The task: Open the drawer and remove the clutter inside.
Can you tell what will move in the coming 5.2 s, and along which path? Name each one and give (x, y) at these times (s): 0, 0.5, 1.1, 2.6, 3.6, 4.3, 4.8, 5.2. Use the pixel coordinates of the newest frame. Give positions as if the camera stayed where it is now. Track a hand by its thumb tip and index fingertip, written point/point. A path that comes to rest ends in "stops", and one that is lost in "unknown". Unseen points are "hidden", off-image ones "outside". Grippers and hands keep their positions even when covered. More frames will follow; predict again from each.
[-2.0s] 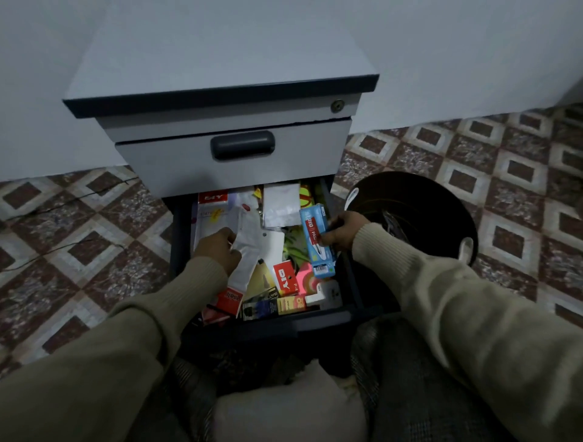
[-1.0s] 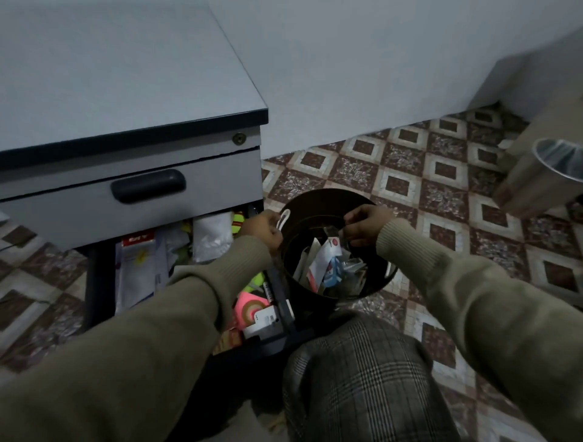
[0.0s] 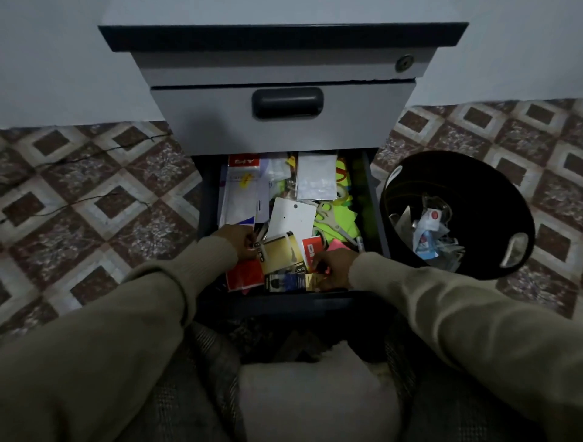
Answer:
narrow blue and yellow package: (291, 283) (305, 266) (327, 219) (479, 201) hidden hidden hidden hidden
gold and red battery packaging: (284, 253) (283, 250) (291, 260) (401, 180) hidden hidden hidden (423, 239)
DIY stationery wrapper with red header: (241, 191) (241, 191) (241, 191) (241, 191) (241, 191) (238, 179) (251, 205) (260, 227)
square white plastic packet: (316, 177) (316, 177) (316, 177) (316, 177) (316, 177) (314, 173) (320, 215) (334, 232)
purple backing card with barcode: (262, 193) (262, 193) (262, 193) (262, 193) (262, 193) (262, 193) (271, 194) (276, 235)
left hand: (257, 254)/(252, 239) (270, 253)/(258, 236) (275, 267)/(265, 231) (400, 184)/(387, 166) (278, 202)/(268, 185) (259, 220)/(264, 178) (257, 246)/(273, 207) (280, 261)/(266, 215)
right hand: (314, 286)/(314, 266) (335, 270)/(327, 251) (332, 244)/(342, 233) (465, 231)/(473, 227) (341, 214)/(347, 198) (316, 197)/(302, 168) (338, 227)/(314, 202) (335, 259)/(326, 218)

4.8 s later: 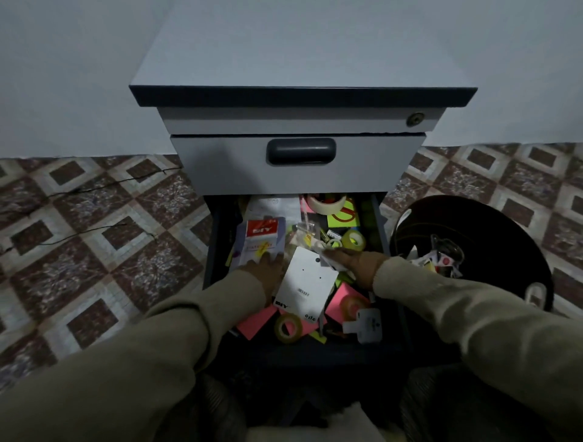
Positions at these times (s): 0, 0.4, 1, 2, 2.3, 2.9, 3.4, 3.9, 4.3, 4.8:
DIY stationery wrapper with red header: (261, 246) (268, 270) (268, 283) (289, 258) (351, 253) (425, 258) (432, 267) stops
square white plastic packet: (330, 258) (344, 276) (351, 301) (369, 271) (398, 258) (464, 297) stops
purple backing card with barcode: (281, 237) (285, 282) (291, 289) (309, 265) (309, 265) (309, 265) (309, 265) (309, 265) (282, 275) (281, 275)
white DIY backing card: (306, 283) (306, 283) (306, 283) (306, 283) (306, 283) (306, 283) (306, 283) (306, 283) (306, 283) (324, 287)
left hand: (264, 289)/(282, 248) (288, 307)/(275, 257) (270, 293)/(236, 255) (275, 261)/(275, 239) (343, 254)/(342, 232) (438, 250)/(417, 223) (390, 237)/(385, 223) (297, 256)/(294, 236) (269, 272)/(252, 252) (278, 284)/(239, 251)
right hand: (348, 271)/(324, 244) (346, 307)/(335, 262) (339, 313)/(346, 255) (391, 271)/(391, 253) (439, 258)/(438, 239) (512, 261)/(526, 259) (466, 244)/(473, 238) (364, 251)/(368, 241) (335, 276)/(345, 257) (325, 291)/(339, 266)

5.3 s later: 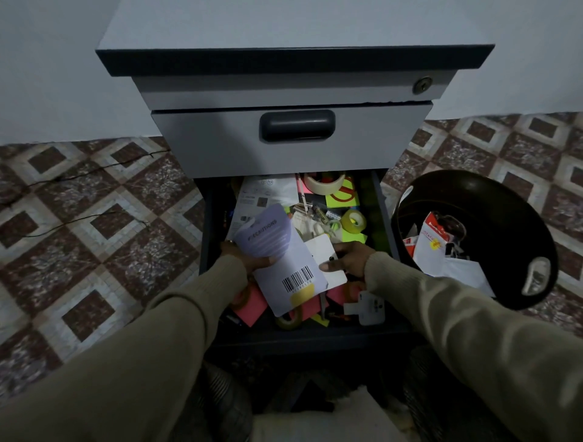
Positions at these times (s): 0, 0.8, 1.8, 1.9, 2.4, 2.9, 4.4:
purple backing card with barcode: (281, 259) (260, 250) (260, 250) (262, 250) (301, 239) (442, 205) (425, 231)
white DIY backing card: (323, 262) (312, 256) (307, 262) (309, 255) (369, 256) (497, 226) (469, 257)
left hand: (265, 251)/(240, 242) (250, 235)/(241, 225) (253, 237)/(245, 227) (254, 235)/(248, 226) (301, 223)/(297, 200) (461, 188)/(449, 163) (261, 310)/(253, 271)
right hand: (322, 267)/(321, 253) (320, 240)/(323, 231) (304, 237)/(326, 220) (307, 234)/(328, 220) (380, 226)/(391, 215) (537, 199)/(550, 191) (371, 311)/(350, 282)

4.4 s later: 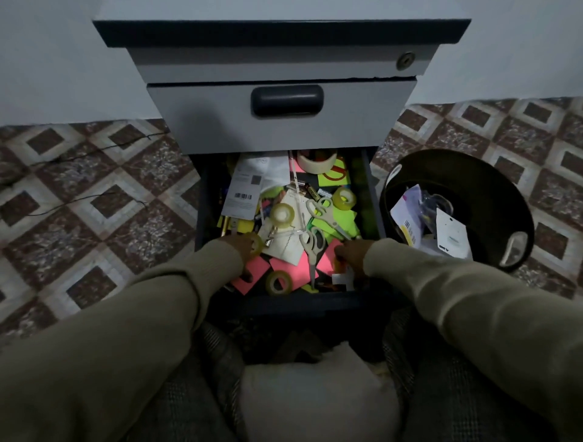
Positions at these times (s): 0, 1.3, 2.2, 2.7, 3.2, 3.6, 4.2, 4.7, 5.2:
white barcode label card: (248, 187) (248, 188) (255, 190) (278, 200) (381, 202) (412, 213) stops
white hang tag with clear plastic packaging: (344, 276) (295, 224) (324, 229) (363, 224) (463, 211) (447, 220) stops
plastic bag with purple header: (276, 170) (276, 170) (276, 170) (276, 170) (276, 170) (276, 170) (276, 170) (276, 170) (261, 188)
left hand: (254, 279)/(246, 245) (249, 217)/(228, 194) (248, 207)/(236, 205) (263, 215)/(262, 201) (377, 213)/(378, 194) (416, 202)/(403, 174) (297, 220)/(292, 201) (245, 207)/(241, 198) (244, 199)/(240, 185)
right hand: (357, 281)/(338, 255) (291, 216)/(298, 211) (318, 218)/(325, 209) (365, 214)/(370, 210) (502, 208)/(503, 196) (510, 206)/(513, 220) (360, 206)/(364, 202) (293, 206)/(296, 194) (284, 194)/(290, 194)

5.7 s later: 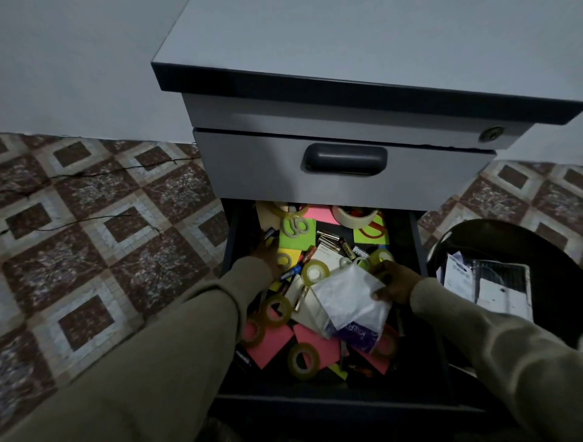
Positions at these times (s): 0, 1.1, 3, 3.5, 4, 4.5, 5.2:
plastic bag with purple header: (353, 303) (447, 271) (526, 255) stops
black waste bin: (506, 287) (506, 287) (506, 287) (506, 287) (506, 287) (506, 287) (524, 274)
left hand: (284, 259)/(281, 230) (397, 284)/(390, 258) (266, 349)/(271, 336) (284, 310)/(275, 300) (280, 294)/(280, 252) (453, 313)/(442, 293) (493, 271)/(482, 271)
right hand: (372, 298)/(372, 274) (495, 280)/(492, 260) (385, 360)/(361, 355) (372, 322)/(351, 308) (383, 309)/(375, 277) (522, 331)/(508, 294) outside/(582, 326)

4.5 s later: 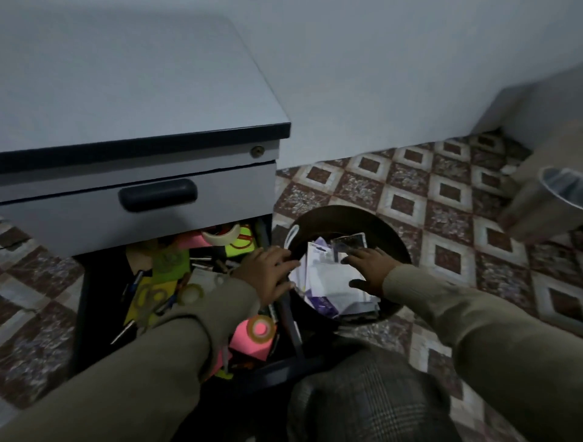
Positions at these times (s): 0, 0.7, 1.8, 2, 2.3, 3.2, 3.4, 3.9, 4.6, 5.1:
black waste bin: (346, 266) (363, 240) (378, 216) stops
yellow sticky note pad: (151, 300) (151, 300) (151, 300) (151, 300) (151, 300) (151, 300) (151, 300) (151, 300) (158, 298) (143, 275)
left hand: (294, 288)/(291, 275) (329, 246)/(327, 248) (278, 248)/(282, 217) (227, 273)/(233, 242) (165, 309)/(169, 284) (154, 331)/(152, 327) (139, 350)/(136, 343) (137, 321)/(138, 317) (141, 311)/(141, 317) (119, 288)/(121, 278)
right hand: (351, 284)/(343, 260) (415, 272)/(403, 265) (337, 238)/(331, 216) (290, 260)/(284, 236) (246, 293)/(239, 271) (256, 320)/(252, 307) (263, 327)/(258, 313) (256, 299)/(256, 282) (250, 296)/(263, 269) (254, 274)/(256, 263)

